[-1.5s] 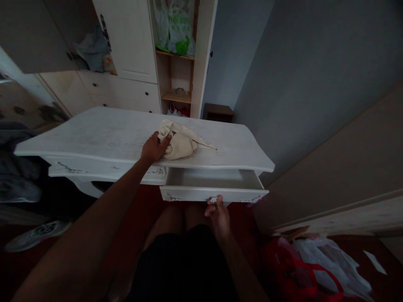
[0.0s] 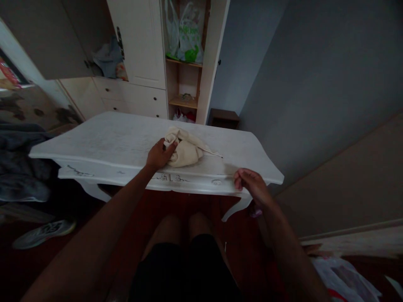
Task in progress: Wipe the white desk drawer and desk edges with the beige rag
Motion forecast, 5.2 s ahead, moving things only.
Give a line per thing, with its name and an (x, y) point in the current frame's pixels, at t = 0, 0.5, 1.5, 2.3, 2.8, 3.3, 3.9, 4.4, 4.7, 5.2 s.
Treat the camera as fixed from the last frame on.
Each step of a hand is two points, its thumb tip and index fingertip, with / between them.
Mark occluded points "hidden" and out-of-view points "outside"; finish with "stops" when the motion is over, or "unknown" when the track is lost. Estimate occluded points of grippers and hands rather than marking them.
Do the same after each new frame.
beige rag: (183, 148) (185, 149) (205, 172) (188, 193) (198, 192) (192, 194) (217, 201) (229, 198) (242, 197) (245, 194)
left hand: (176, 143)/(171, 144) (177, 142)/(172, 143) (206, 169)/(206, 158) (192, 190)/(187, 181) (202, 191)/(206, 184) (197, 193)/(201, 183) (223, 205)/(224, 193) (235, 203)/(232, 186) (241, 199)/(237, 182) (261, 197)/(267, 192)
right hand: (238, 169)/(233, 178) (254, 148)/(252, 155) (255, 149)/(252, 157) (254, 150)/(253, 157) (255, 150)/(253, 156) (255, 149)/(254, 155) (255, 149)/(254, 156) (257, 148)/(255, 155) stops

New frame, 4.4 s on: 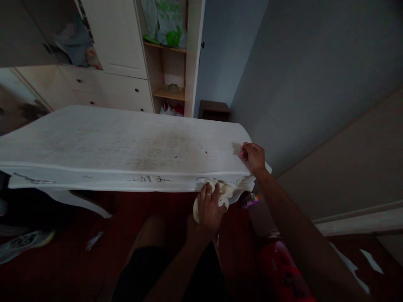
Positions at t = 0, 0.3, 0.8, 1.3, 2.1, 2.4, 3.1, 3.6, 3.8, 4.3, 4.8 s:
beige rag: (215, 196) (228, 195) (232, 191) (211, 201) (169, 168) (167, 137) (194, 150) stops
white desk drawer: (203, 180) (203, 180) (203, 180) (203, 180) (203, 180) (203, 180) (203, 180) (203, 180) (203, 180) (201, 181) (202, 189)
left hand: (221, 201)/(218, 183) (228, 196)/(223, 179) (248, 193)/(254, 188) (219, 201)/(226, 198) (166, 155)/(162, 147) (161, 115)/(155, 105) (211, 159)/(206, 129) (183, 215)/(186, 210) (181, 200)/(188, 203) (200, 179)/(207, 182) (201, 196)/(208, 200)
right hand: (243, 141)/(242, 149) (244, 141)/(243, 149) (246, 140)/(244, 148) (246, 140)/(244, 148) (246, 142)/(243, 149) (245, 142)/(241, 150) (244, 142)/(242, 149) (236, 146)/(235, 153) (236, 147)/(235, 153) (238, 148)/(236, 151) (240, 147)/(238, 151)

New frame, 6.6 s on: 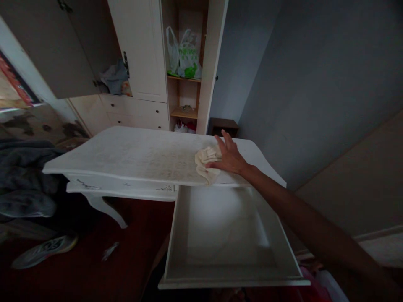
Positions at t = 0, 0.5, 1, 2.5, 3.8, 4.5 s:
beige rag: (210, 161) (210, 163) (214, 178) (224, 197) (190, 215) (192, 206)
right hand: (208, 165)/(216, 138) (206, 173)/(205, 155) (215, 188)/(213, 171) (218, 195)/(224, 187) (193, 226)/(187, 195) (193, 212)/(186, 195)

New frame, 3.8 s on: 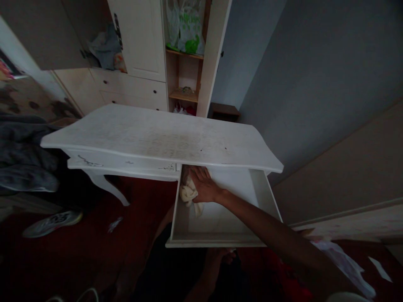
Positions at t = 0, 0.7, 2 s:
beige rag: (191, 192) (193, 185) (191, 212)
left hand: (227, 240)/(231, 247) (229, 246)/(232, 249) (229, 249)/(231, 254)
right hand: (193, 201)/(188, 174) (193, 189)/(186, 174) (186, 230)/(186, 235)

